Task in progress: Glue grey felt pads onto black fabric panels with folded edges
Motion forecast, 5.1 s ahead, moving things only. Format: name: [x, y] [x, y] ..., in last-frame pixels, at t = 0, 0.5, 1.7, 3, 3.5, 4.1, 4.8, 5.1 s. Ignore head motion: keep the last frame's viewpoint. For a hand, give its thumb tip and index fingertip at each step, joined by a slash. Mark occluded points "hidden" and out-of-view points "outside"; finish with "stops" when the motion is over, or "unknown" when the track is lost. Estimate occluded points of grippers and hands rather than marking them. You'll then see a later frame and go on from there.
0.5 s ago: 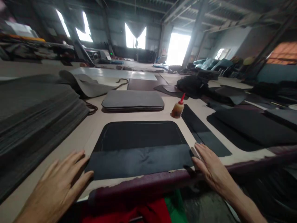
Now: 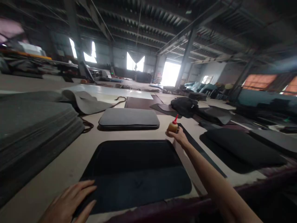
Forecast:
glue bottle with red nozzle: [171, 127] [169, 126] [103, 186] [94, 187] [95, 186] [90, 188] [88, 188] [87, 186]
left hand: [90, 204]/[95, 188] [94, 202]/[97, 185] [77, 210]/[85, 183] [76, 211]/[83, 193] stops

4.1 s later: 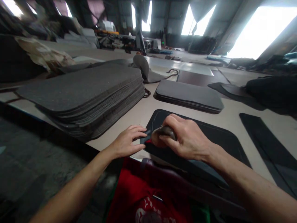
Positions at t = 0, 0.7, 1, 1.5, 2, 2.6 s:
glue bottle with red nozzle: [162, 136] [160, 135] [159, 134] [168, 134] [162, 135] [209, 147]
right hand: [165, 136]/[166, 133] [164, 133]/[164, 129] [163, 133]/[163, 128] [170, 131]/[172, 128] [165, 133]/[165, 129] [212, 144]/[215, 141]

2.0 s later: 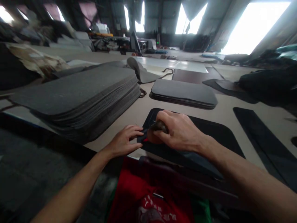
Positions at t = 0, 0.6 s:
glue bottle with red nozzle: [156, 132] [201, 141]
right hand: [159, 130]/[159, 126] [204, 138]/[207, 135]

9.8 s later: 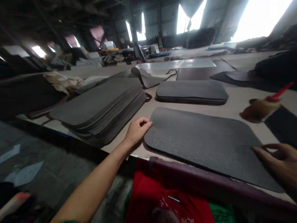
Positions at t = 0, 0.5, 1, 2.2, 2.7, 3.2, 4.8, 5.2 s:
grey felt pad: [204, 141] [203, 142] [202, 142] [197, 139] [197, 139] [197, 139] [199, 152] [205, 84]
left hand: [152, 123]/[149, 127] [152, 128]/[150, 132] [151, 129]/[149, 128] [182, 147]/[187, 134] [177, 143]/[181, 125] [174, 124]/[174, 114] [154, 169]/[170, 155] [153, 92]/[154, 93]

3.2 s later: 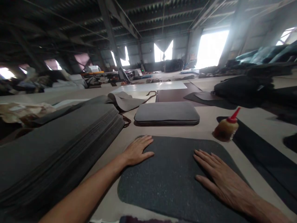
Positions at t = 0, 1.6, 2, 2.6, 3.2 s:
grey felt pad: [175, 175] [182, 195] [173, 114] [163, 100] [165, 111]
left hand: [154, 154]/[154, 140] outside/[148, 209] [122, 127]/[126, 125] [134, 111]/[141, 108] [136, 116]/[132, 110]
right hand: [197, 177]/[193, 156] outside [229, 121]/[219, 122] [196, 104]/[187, 102] [196, 119]/[196, 108]

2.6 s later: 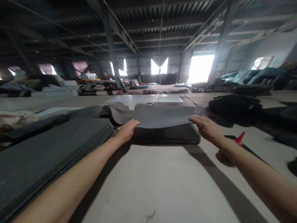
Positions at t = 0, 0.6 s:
grey felt pad: [163, 116] [164, 127]
left hand: [133, 127]/[140, 123] [134, 133]/[129, 125]
right hand: [198, 123]/[189, 119] [198, 138]/[196, 126]

